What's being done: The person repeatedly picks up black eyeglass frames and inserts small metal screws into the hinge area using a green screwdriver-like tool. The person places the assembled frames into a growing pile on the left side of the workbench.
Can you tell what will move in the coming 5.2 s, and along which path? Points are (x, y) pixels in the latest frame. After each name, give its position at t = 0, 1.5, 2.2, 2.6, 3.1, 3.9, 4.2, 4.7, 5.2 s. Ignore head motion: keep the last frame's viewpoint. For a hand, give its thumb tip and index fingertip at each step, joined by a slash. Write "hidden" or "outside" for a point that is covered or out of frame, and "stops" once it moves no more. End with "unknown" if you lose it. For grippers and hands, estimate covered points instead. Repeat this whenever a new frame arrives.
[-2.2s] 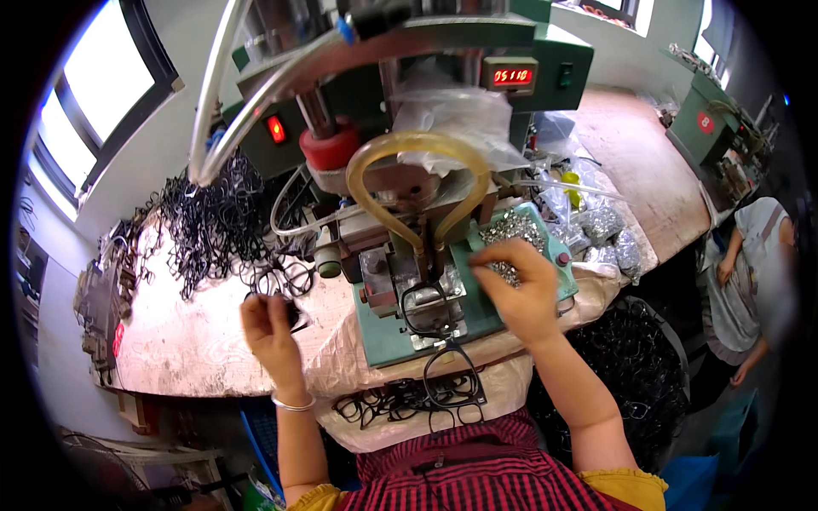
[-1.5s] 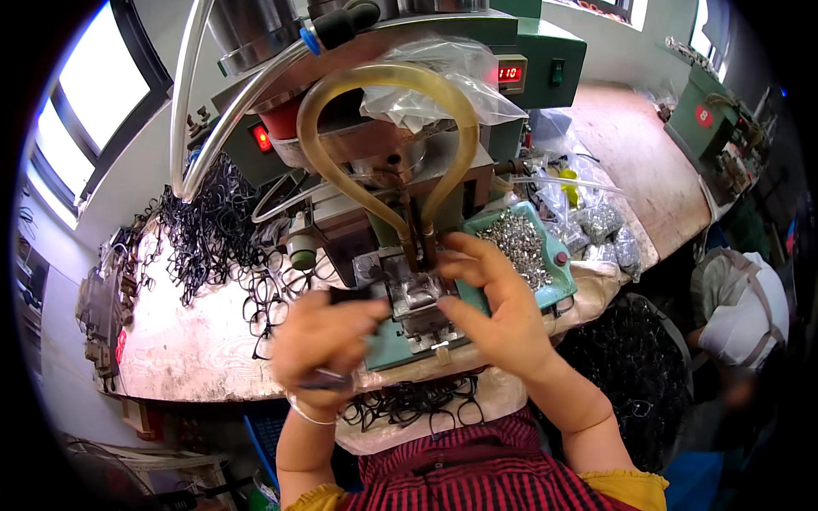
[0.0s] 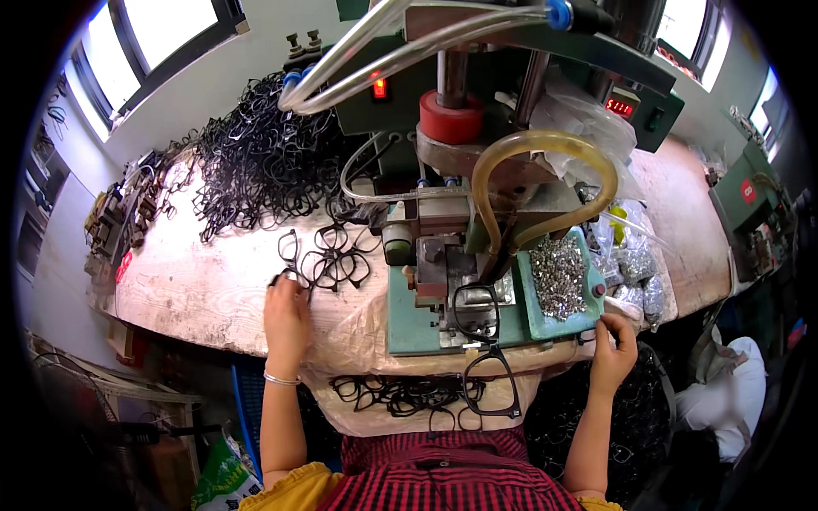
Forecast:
black eyeglass frame: (289, 262) (487, 352) (481, 351) (481, 351) (481, 351) hidden hidden hidden hidden
black eyeglass frame: hidden hidden (336, 249) (315, 257) (363, 296) (490, 354) (488, 361) stops
black eyeglass frame: hidden hidden hidden hidden hidden (315, 284) (315, 284) (315, 284) (336, 284)
left hand: (301, 291)/(297, 290) (467, 364)/(492, 349) (348, 265)/(346, 253) (319, 253)/(313, 259) (347, 297)/(351, 285) (468, 362)/(492, 351) (243, 315)/(244, 302) (321, 271)/(313, 265) (334, 275)/(331, 267)
right hand: (600, 323)/(605, 317) (560, 251)/(565, 245) (559, 279)/(561, 273) (545, 310)/(549, 298) (490, 276)/(509, 240) (554, 248)/(560, 244) (589, 291)/(590, 284) (593, 304)/(595, 294) (494, 273)/(511, 248)

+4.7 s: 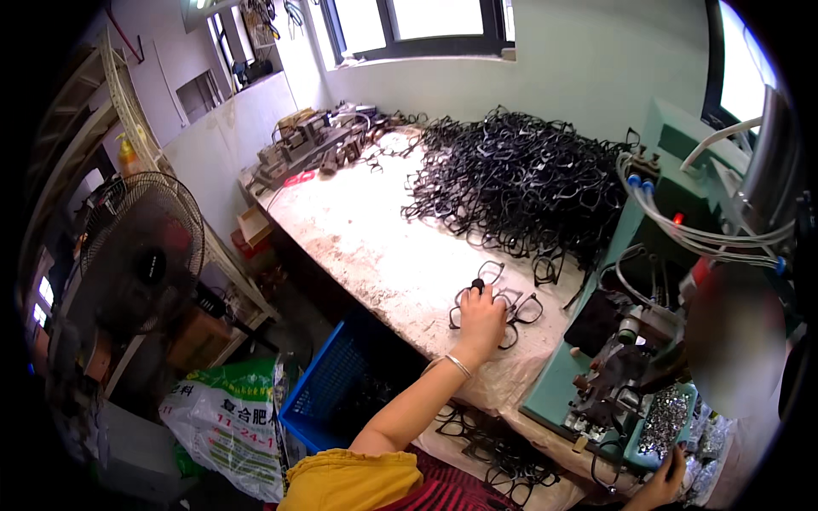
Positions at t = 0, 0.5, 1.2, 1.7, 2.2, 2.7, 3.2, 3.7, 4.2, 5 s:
black eyeglass frame: (498, 317) (515, 329) (606, 436) (608, 434) (608, 434) (608, 434) (608, 434) hidden hidden hidden
black eyeglass frame: hidden hidden (540, 331) (540, 331) (514, 325) (479, 296) (555, 323) (618, 435) stops
left hand: (500, 310)/(497, 302) (519, 321)/(519, 313) (596, 443)/(613, 439) (565, 448)/(579, 440) (518, 320)/(513, 315) (472, 277)/(474, 281) (526, 298)/(535, 296) (584, 443)/(613, 439) (491, 374)/(500, 369) (464, 224)/(458, 223)
right hand: (672, 453)/(677, 446) (639, 387)/(659, 374) (657, 420)/(668, 409) (672, 407)/(678, 400) (665, 392)/(671, 387) (650, 458)/(658, 452) (638, 388)/(662, 369) (659, 423)/(667, 419) (681, 438)/(683, 431) (660, 455)/(667, 448)

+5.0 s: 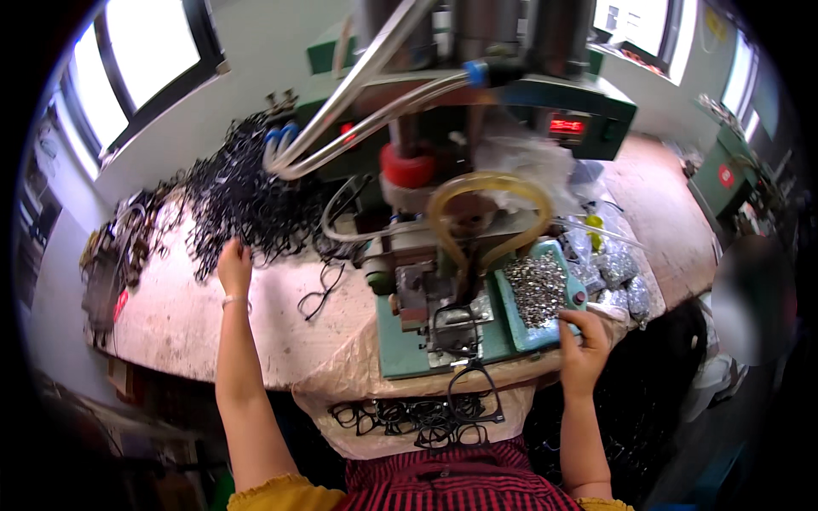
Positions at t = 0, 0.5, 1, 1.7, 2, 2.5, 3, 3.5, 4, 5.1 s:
black eyeglass frame: (317, 296) (308, 305) (472, 365) (465, 362) (465, 362) (465, 362) (465, 362) hidden hidden hidden
black eyeglass frame: hidden hidden (326, 291) (326, 291) (307, 276) (317, 269) (302, 313) (465, 349) (468, 362) (468, 362)
left hand: (247, 248)/(241, 251) (276, 299)/(271, 301) (495, 420)/(466, 404) (290, 332)/(284, 318) (311, 294)/(303, 288) (323, 274)/(321, 268) (297, 303)/(299, 312) (510, 400)/(494, 388) (354, 405)/(340, 400) (305, 277)/(300, 277)
right hand: (562, 325)/(564, 315) (476, 295)/(498, 257) (532, 295)/(537, 283) (568, 293)/(566, 290) (539, 268)/(540, 262) (538, 306)/(539, 298) (468, 294)/(484, 258) (537, 298)/(542, 290) (548, 295)/(554, 285) (480, 295)/(487, 276)

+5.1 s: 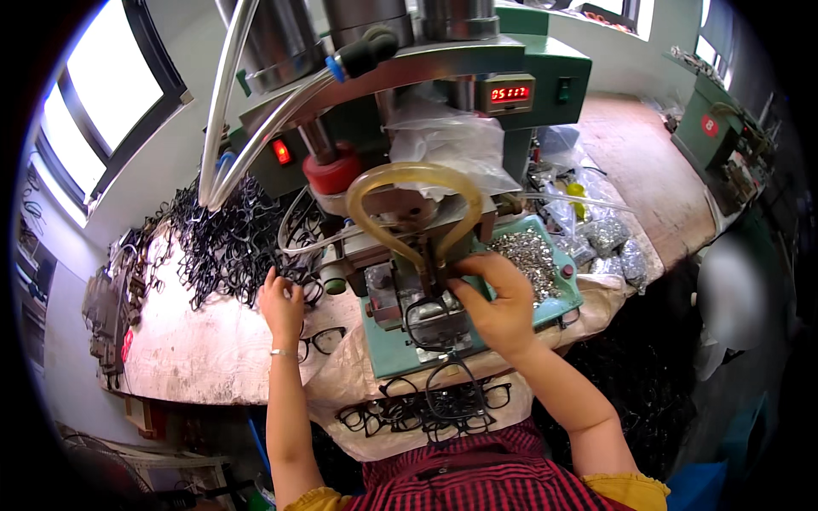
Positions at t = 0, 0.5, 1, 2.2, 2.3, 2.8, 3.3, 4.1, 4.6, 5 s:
black eyeglass frame: (294, 291) (296, 278) (327, 340) (445, 356) (445, 356) (445, 356) (445, 356) hidden hidden hidden
black eyeglass frame: (317, 345) (317, 345) (317, 345) (317, 345) (317, 345) (284, 336) (282, 363) (453, 354) (446, 356) (446, 356)
black eyeglass frame: hidden hidden hidden hidden hidden hidden hidden hidden (294, 300) (308, 314)
left hand: (293, 289)/(288, 289) (321, 290)/(312, 276) (368, 330)/(365, 317) (271, 275)/(268, 274) (266, 276)/(265, 272) (294, 339)/(291, 332) (276, 347)/(290, 332) (452, 332)/(470, 345) (283, 325)/(284, 306) (316, 326)/(322, 320)
right hand: (457, 284)/(461, 265) (429, 290)/(450, 245) (444, 310)/(461, 248) (525, 263)/(526, 257) (526, 261)/(527, 256) (505, 291)/(505, 281) (448, 285)/(463, 242) (507, 279)/(509, 266) (522, 263)/(521, 256) (562, 292)/(563, 284)

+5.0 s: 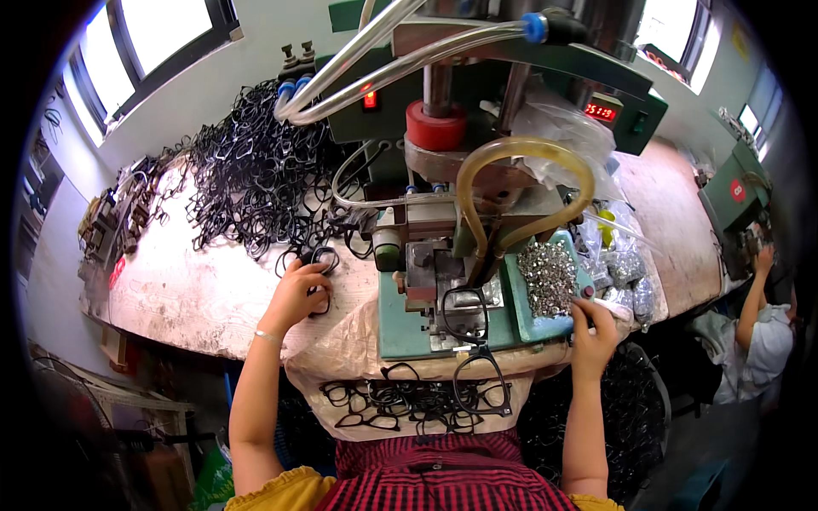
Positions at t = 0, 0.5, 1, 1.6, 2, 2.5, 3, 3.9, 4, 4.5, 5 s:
black eyeglass frame: (314, 278) (322, 276) (361, 332) (356, 265) (477, 351) (471, 352) (471, 352) (471, 352) hidden hidden hidden
black eyeglass frame: hidden hidden hidden hidden hidden hidden (313, 274) (326, 294) (343, 238) (475, 356) (470, 349)
left hand: (320, 294)/(327, 288) (337, 278)/(338, 270) (343, 332)/(358, 324) (377, 270)/(391, 263) (465, 362)/(490, 346) (385, 257)/(338, 205) (312, 250)/(288, 255) (324, 283)/(327, 267) (359, 253)/(370, 248) (467, 363)/(488, 346) (365, 237)/(370, 225)
right hand: (577, 310)/(580, 302) (492, 274)/(496, 265) (483, 282)/(493, 260) (481, 297)/(507, 245) (573, 307)/(580, 292) (548, 281)/(551, 276) (558, 274)/(558, 266) (480, 279)/(503, 236) (476, 285)/(499, 237) (552, 290)/(555, 283) (562, 279)/(560, 274)

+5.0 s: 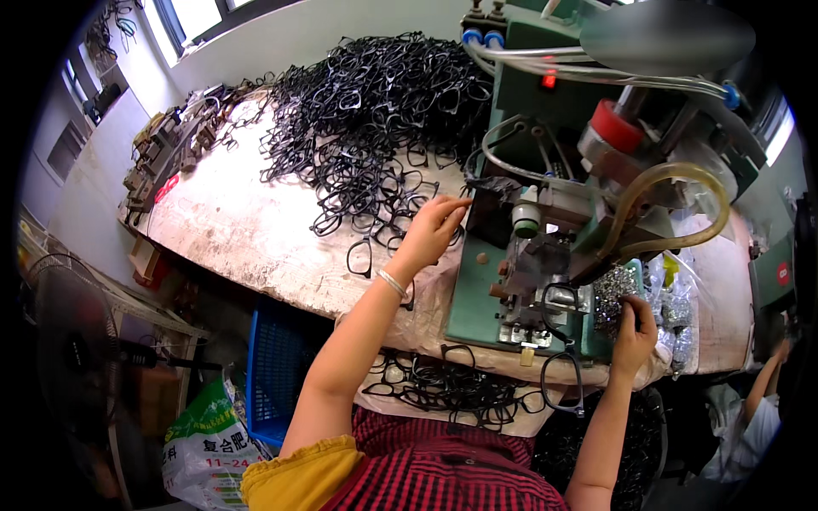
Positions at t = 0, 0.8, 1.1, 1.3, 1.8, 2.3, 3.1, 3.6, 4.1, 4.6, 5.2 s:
black eyeglass frame: hidden hidden (406, 270) (401, 280) (512, 341) (563, 341) (557, 345) (557, 345) (557, 345) hidden hidden
black eyeglass frame: hidden hidden hidden hidden hidden (375, 242) (375, 242) (381, 273) (432, 271) (558, 367) (561, 345)
left hand: (462, 211)/(468, 201) (469, 262)/(457, 224) (381, 179)/(377, 172) (401, 262)/(377, 237) (517, 332)/(534, 325) (556, 352)/(576, 340) (357, 230)/(370, 227) (375, 256)/(386, 258) (407, 241)/(435, 252) (548, 328)/(551, 349) (569, 330)/(575, 356)
right hand: (628, 307)/(627, 301) (627, 334)/(631, 325) (584, 282)/(599, 266) (577, 280)/(610, 249) (591, 314)/(611, 266) (613, 305)/(622, 304) (619, 306)/(623, 297) (621, 342)/(628, 336) (578, 282)/(599, 257) (603, 314)/(613, 293) (603, 297)/(610, 286)

